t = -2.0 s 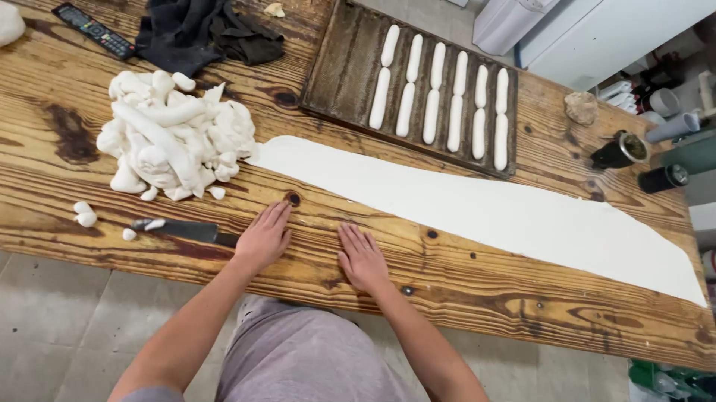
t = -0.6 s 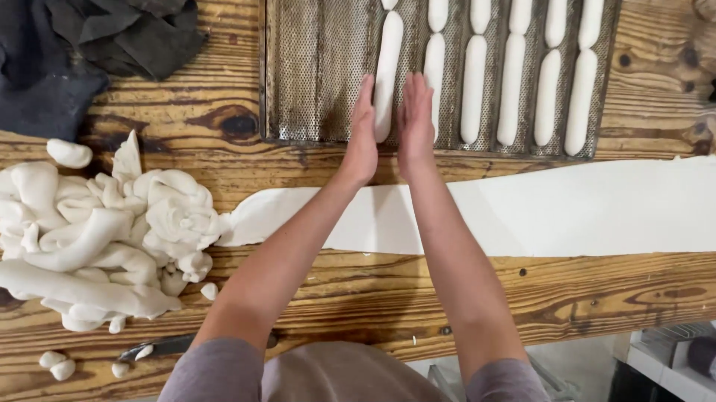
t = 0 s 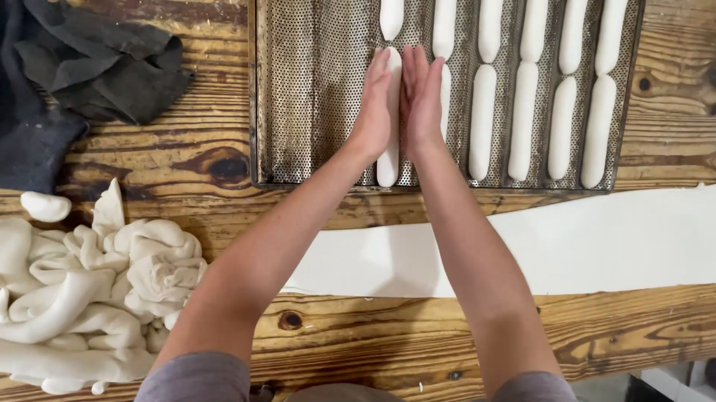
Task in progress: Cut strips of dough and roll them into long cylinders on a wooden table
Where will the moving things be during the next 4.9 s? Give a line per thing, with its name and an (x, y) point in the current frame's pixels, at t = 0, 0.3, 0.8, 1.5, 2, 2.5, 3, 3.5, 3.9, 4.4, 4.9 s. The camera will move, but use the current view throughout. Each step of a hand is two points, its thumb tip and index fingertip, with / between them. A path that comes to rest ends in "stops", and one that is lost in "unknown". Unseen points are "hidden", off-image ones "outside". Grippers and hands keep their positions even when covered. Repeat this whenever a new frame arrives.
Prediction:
long flat dough sheet: (548, 246) (548, 246) (548, 246) (548, 246) (548, 246) (520, 247) (513, 244) (522, 245) (544, 241) (549, 233) (568, 225)
left hand: (390, 62)/(386, 37) (384, 5)/outside (420, 55)/(404, 7) (341, 243)/(348, 207) (275, 397)/(273, 364) (276, 306)/(264, 271) (281, 277)/(273, 235) (314, 291)/(312, 249) (350, 292)/(354, 250) (400, 312)/(413, 274) (450, 299)/(458, 265)
right hand: (443, 58)/(418, 41) outside unknown

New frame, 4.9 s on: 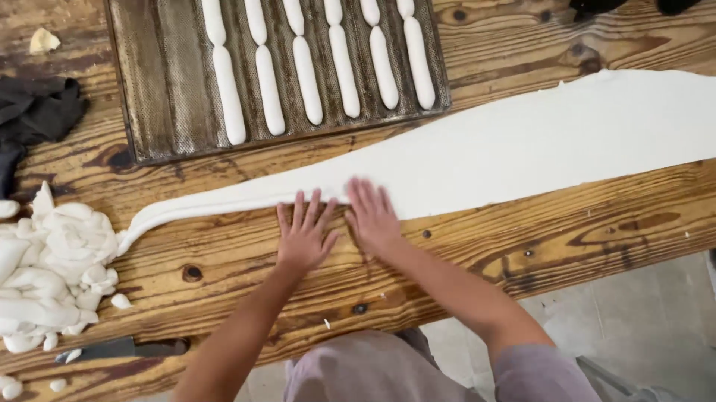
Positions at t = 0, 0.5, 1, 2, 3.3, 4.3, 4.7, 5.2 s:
long flat dough sheet: (470, 156) (486, 154) (488, 155) (482, 158) (489, 140) (448, 121) (491, 121) (478, 120)
left hand: (338, 230)/(336, 198) (366, 218)/(368, 179) (380, 224)/(384, 190) (379, 219)/(383, 187) (488, 208)/(489, 177) (546, 182)/(538, 149) (572, 180)/(563, 147) (612, 176)/(608, 142)
right hand: (345, 213)/(352, 181) (388, 170)/(398, 139) (417, 165)/(421, 137) (422, 185)/(422, 160) (496, 195)/(497, 165) (551, 151)/(557, 122) (584, 150)/(594, 121) (600, 157)/(604, 130)

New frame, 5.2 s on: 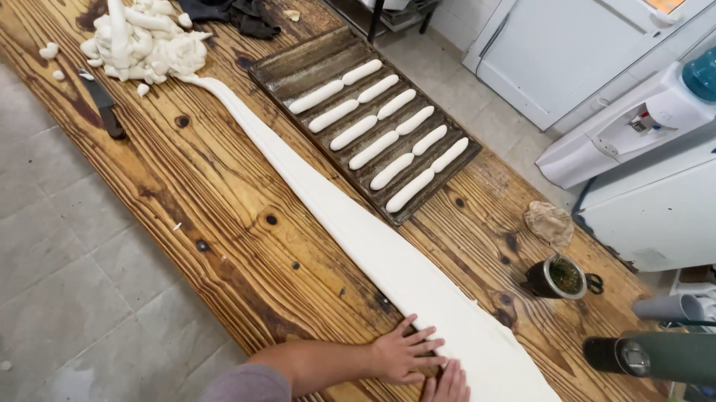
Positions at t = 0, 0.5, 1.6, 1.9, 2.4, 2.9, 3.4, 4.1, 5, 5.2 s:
long flat dough sheet: (408, 279) (400, 268) (412, 298) (409, 301) (409, 293) (390, 283) (396, 281) (390, 268) (376, 251) (378, 247)
left hand: (427, 381)/(449, 357) (457, 397)/(468, 367) outside outside outside outside (437, 383)/(459, 364) (310, 249)/(328, 228) (266, 138)/(267, 120) (259, 123)/(259, 105)
right hand: (440, 374)/(461, 361) (497, 391)/(518, 380) outside outside outside outside outside (333, 279)/(351, 260) (307, 230)/(330, 213) (312, 225)/(332, 208)

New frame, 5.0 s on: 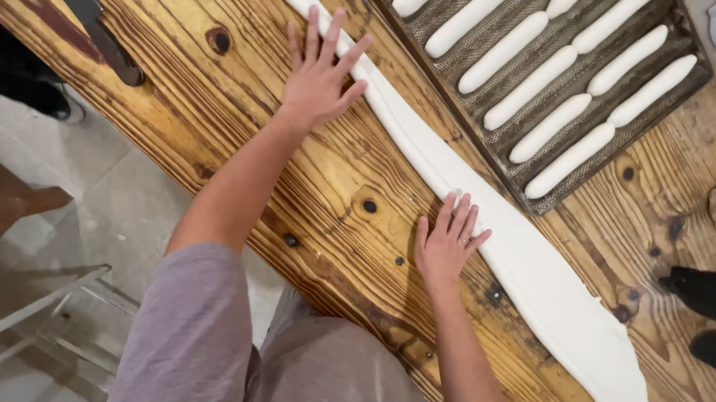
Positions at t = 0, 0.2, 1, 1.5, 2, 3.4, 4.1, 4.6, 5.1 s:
kitchen knife with dark handle: (98, 31) (98, 31) (98, 31) (98, 31) (149, 119) (416, 119) (392, 89) (494, 242) (591, 367)
small dough scrap: hidden hidden hidden hidden (133, 50) (343, 120) stops
left hand: (372, 83)/(367, 34) (361, 54)/(355, 6) (347, 20)/outside (190, 20)/outside (195, 149)/(189, 127) (361, 42)/outside (354, 38)/outside (378, 91)/(370, 51) (533, 344)/(537, 308)
right hand: (423, 220)/(453, 195) (430, 214)/(458, 189) (390, 238)/(402, 210) (392, 234)/(396, 209) (361, 229)/(359, 209) (420, 149)/(427, 104) (446, 148)/(400, 98) (542, 289)/(497, 242) outside/(591, 365)

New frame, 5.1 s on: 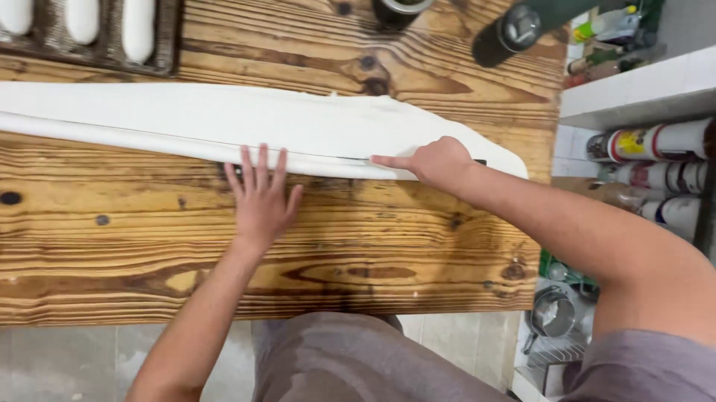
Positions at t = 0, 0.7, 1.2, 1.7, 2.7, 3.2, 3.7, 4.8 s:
kitchen knife with dark handle: (365, 160) (575, 196) (552, 198) (521, 281) (416, 245) hidden hidden (481, 189)
small pointed dough offcut: hidden hidden (562, 200) (550, 208) (70, 245) hidden hidden hidden
left hand: (301, 186)/(283, 153) (501, 230)/(519, 204) (519, 204)/(519, 173) (530, 206)/(537, 195) (94, 226)/(76, 222) outside (89, 181)/(86, 174) (414, 180)/(381, 147)
right hand: (428, 170)/(377, 158) (613, 228)/(575, 204) (529, 224)/(546, 194) (512, 298)/(524, 266) (416, 259)/(435, 228) unknown

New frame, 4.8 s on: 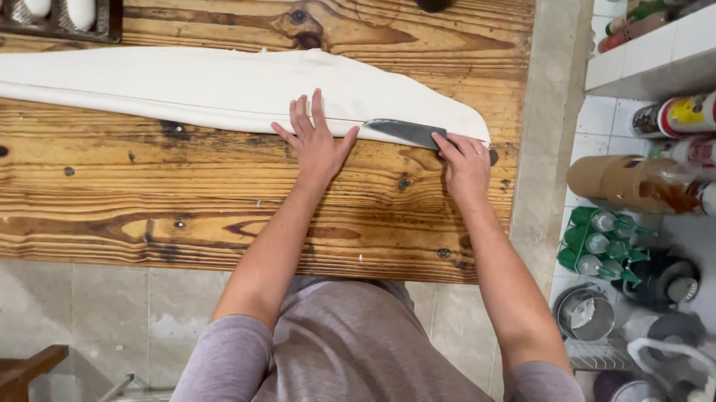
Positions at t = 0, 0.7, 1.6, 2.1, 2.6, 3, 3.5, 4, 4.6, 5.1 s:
kitchen knife with dark handle: (423, 135) (247, 165) (183, 113) (193, 118) outside outside outside outside outside outside
left hand: (355, 128)/(314, 92) (151, 209)/(157, 199) (104, 125)/(83, 112) (123, 108)/(85, 75) (0, 200)/(6, 181) outside outside outside outside outside
right hand: (439, 153)/(433, 137) (241, 187)/(251, 141) (207, 131)/(193, 114) (215, 135)/(204, 116) outside/(9, 130) outside outside outside outside outside

